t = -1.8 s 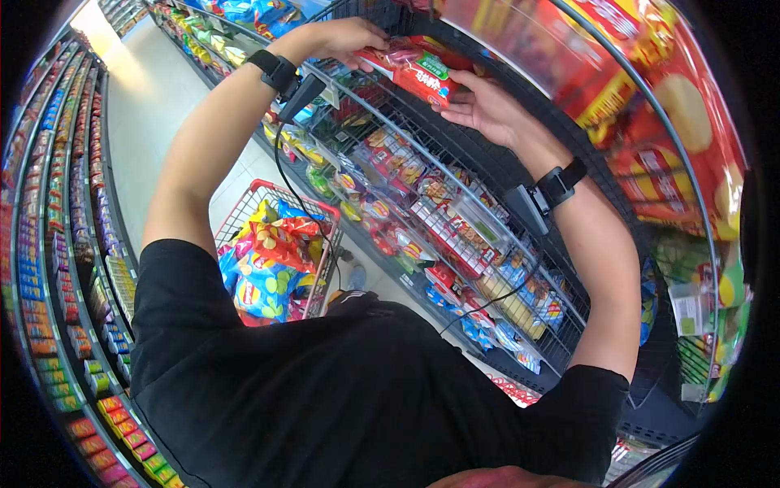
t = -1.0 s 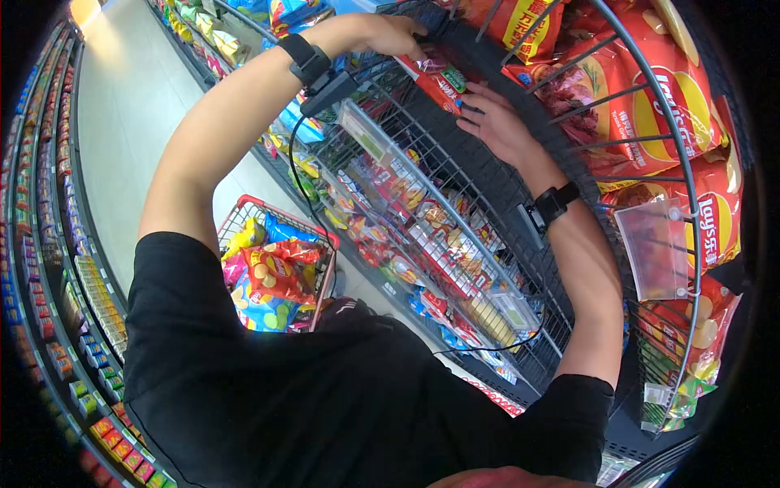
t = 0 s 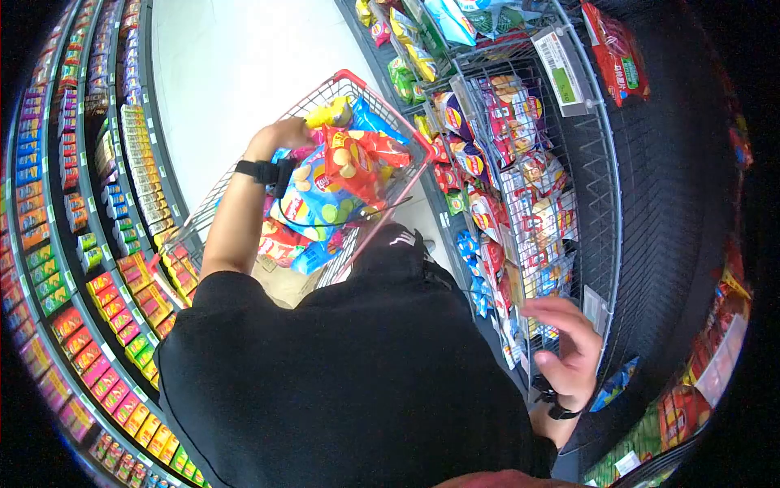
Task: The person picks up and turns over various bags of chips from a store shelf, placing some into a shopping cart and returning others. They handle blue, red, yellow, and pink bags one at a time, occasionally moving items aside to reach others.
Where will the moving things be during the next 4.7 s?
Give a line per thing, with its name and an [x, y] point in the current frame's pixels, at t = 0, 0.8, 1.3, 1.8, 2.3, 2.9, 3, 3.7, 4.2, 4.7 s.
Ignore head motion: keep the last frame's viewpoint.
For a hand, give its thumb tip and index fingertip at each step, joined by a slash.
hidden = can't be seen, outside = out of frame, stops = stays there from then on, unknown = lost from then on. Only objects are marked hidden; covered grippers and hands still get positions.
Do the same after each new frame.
blue lime Lay's chip bag: [317, 195] [309, 212] [438, 374] [457, 422] [488, 419] [498, 427] [484, 429] [476, 429] [513, 409] [498, 411]
left hand: [315, 149]/[305, 145] [291, 234]/[280, 230] [423, 441]/[429, 441] [481, 483]/[484, 482] outside outside outside [476, 456]/[496, 446] [482, 442]/[513, 426] [504, 433]/[510, 417]
right hand: [534, 354]/[538, 314] [467, 399]/[469, 386] [448, 438]/[479, 420] [440, 456]/[475, 447] [476, 456]/[489, 450] [477, 456]/[488, 456] [475, 464]/[485, 461] [464, 466]/[480, 455] [481, 448]/[504, 440] [494, 446]/[503, 429]

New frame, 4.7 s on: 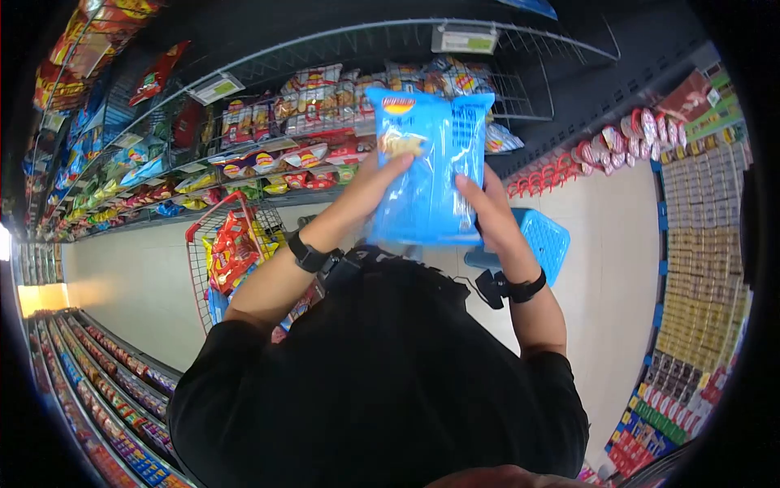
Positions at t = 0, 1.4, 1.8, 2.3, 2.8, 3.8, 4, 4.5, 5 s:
blue lime Lay's chip bag: [429, 167] [366, 112] [343, 63] outside outside outside stops
left hand: [412, 159]/[415, 147] [333, 135]/[331, 99] [281, 93]/[300, 55] outside outside outside [394, 98]/[397, 84] [276, 279]/[275, 271] [275, 317]/[274, 315]
right hand: [457, 178]/[451, 159] [374, 158]/[408, 95] [336, 87]/[373, 40] outside [546, 19]/[540, 10] [601, 17]/[592, 26] [655, 5]/[658, 64] [60, 175]/[107, 134] [63, 289]/[79, 299]

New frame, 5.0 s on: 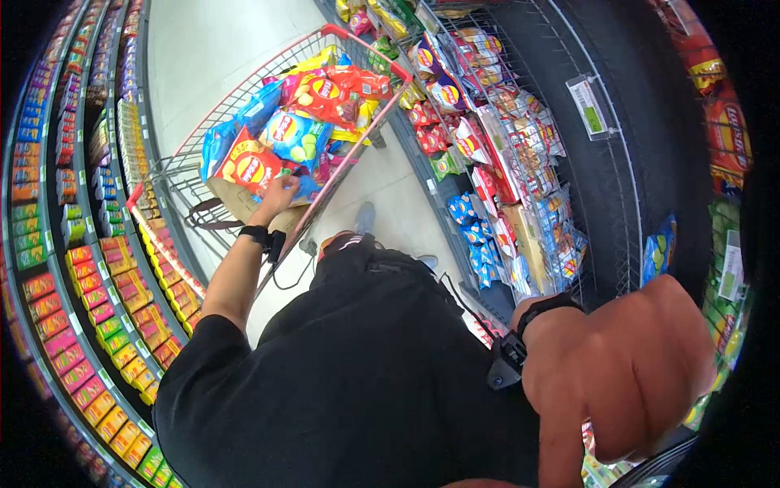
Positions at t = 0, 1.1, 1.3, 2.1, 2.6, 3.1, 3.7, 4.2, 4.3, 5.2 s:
red Lay's chip bag: [322, 96] [331, 94] [322, 89] [431, 142] [421, 127] [448, 178] [470, 189] [495, 223] [499, 227] [515, 212]
left hand: [296, 187]/[296, 182] [317, 88]/[312, 95] [314, 89]/[306, 86] [376, 125]/[373, 93] [414, 138]/[405, 104] [431, 188]/[441, 147] [469, 173]/[470, 163] [510, 204]/[507, 205] [515, 212]/[512, 211] [517, 230]/[512, 211]
right hand: [707, 387]/[664, 423] [495, 234]/[506, 224] [484, 222]/[493, 213] [436, 147]/[449, 126] [443, 188]/[448, 145] [484, 182]/[497, 155] [517, 206]/[509, 180] [533, 243]/[517, 227] [536, 249]/[520, 232] [537, 271]/[555, 240]

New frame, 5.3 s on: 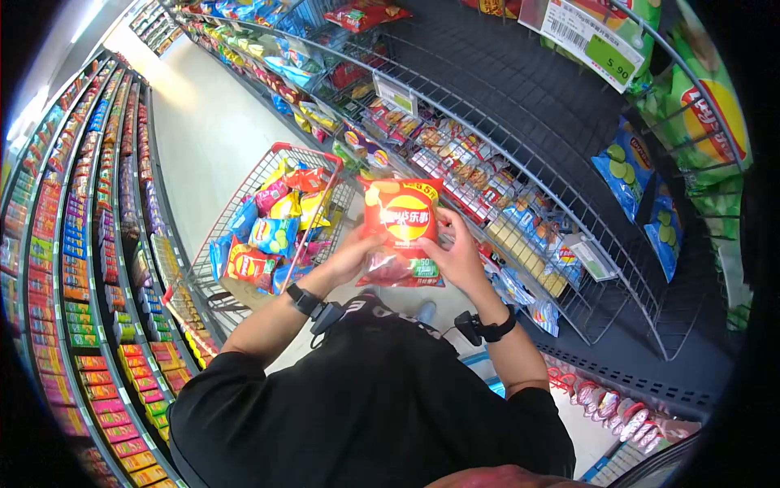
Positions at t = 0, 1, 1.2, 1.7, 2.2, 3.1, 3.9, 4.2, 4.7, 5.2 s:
red Lay's chip bag: [402, 232] [356, 53] [373, 31] [378, 29] [378, 29] [378, 29] [378, 29] [378, 29] [378, 29] hidden
yellow and black Lay's chip bag: [314, 207] [314, 207] [314, 207] [314, 207] [314, 207] [312, 199] [382, 216] [450, 283] [460, 320] [443, 296]
left hand: [385, 235]/[392, 224] [307, 7]/[329, 29] [322, 3]/[338, 6] [259, 57]/[278, 47] [276, 174]/[279, 174] [312, 207]/[313, 209] [354, 232]/[358, 230] [427, 342]/[437, 338] [461, 304]/[473, 288] [435, 292]/[440, 260]
right hand: [420, 243]/[439, 211] [347, 34]/[358, 41] [369, 11]/[375, 20] [295, 58]/[304, 57] [336, 139]/[334, 134] [345, 180]/[345, 172] [419, 239]/[403, 237] [470, 287]/[452, 276] [487, 330]/[477, 306] [456, 314]/[464, 290]

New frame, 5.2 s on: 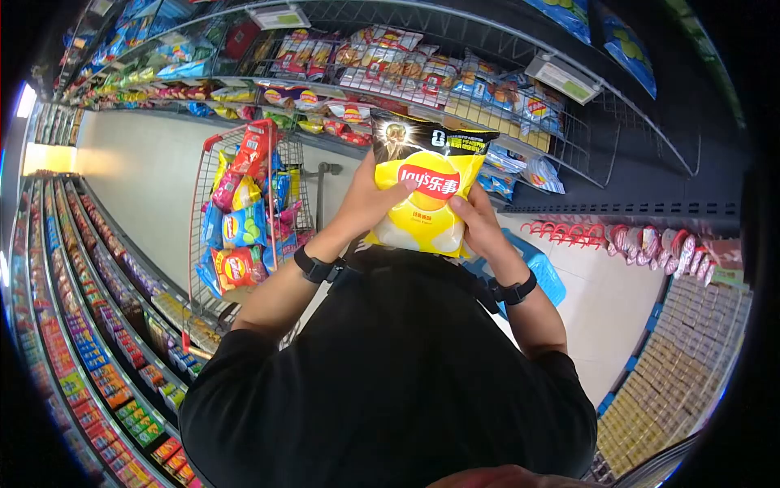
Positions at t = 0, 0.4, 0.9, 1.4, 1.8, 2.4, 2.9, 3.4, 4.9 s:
yellow and black Lay's chip bag: [427, 189] [422, 190] [429, 194] [431, 163] [426, 184] [457, 176] [433, 173] [433, 170] [372, 91]
left hand: [413, 183]/[402, 149] [409, 193]/[395, 151] [414, 194]/[405, 153] [418, 192]/[398, 140] [413, 198]/[405, 158] [440, 204]/[428, 148] [425, 163]/[426, 152] [426, 161]/[425, 147] [328, 66]/[338, 64]
right hand: [448, 198]/[445, 171] [440, 199]/[440, 179] [447, 202]/[445, 183] [442, 184]/[449, 155] [479, 171]/[478, 141] [487, 153]/[485, 141] [458, 173]/[446, 165] [457, 171]/[447, 161] [372, 76]/[378, 75]

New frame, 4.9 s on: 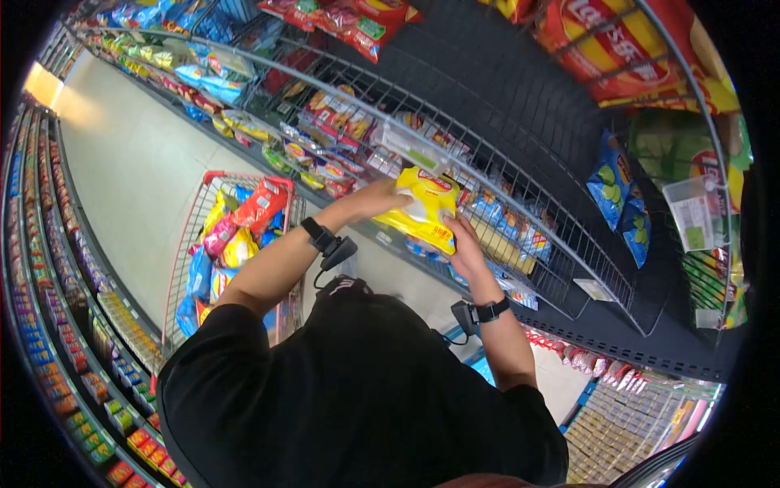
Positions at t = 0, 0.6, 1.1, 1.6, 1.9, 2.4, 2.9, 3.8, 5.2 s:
yellow and black Lay's chip bag: [422, 210] [429, 135] stops
yellow and black Lay's chip bag: [239, 248] [239, 248] [239, 248] [239, 248] [239, 248] [239, 248] [233, 246] [422, 307] [398, 238]
left hand: [414, 199]/[413, 187] [374, 180]/[382, 172] [342, 286]/[346, 274] [333, 305]/[335, 293] [275, 275]/[278, 269] [258, 251]/[257, 245] [246, 245]/[252, 246] [395, 367]/[387, 363] [384, 262]/[377, 222]
right hand: [446, 219]/[444, 209] [413, 286]/[394, 260] [600, 457]/[602, 465] [566, 475]/[563, 477] [421, 359]/[410, 354] [333, 287]/[327, 281] [321, 282]/[314, 278] [465, 284]/[423, 279] [391, 264]/[413, 225]

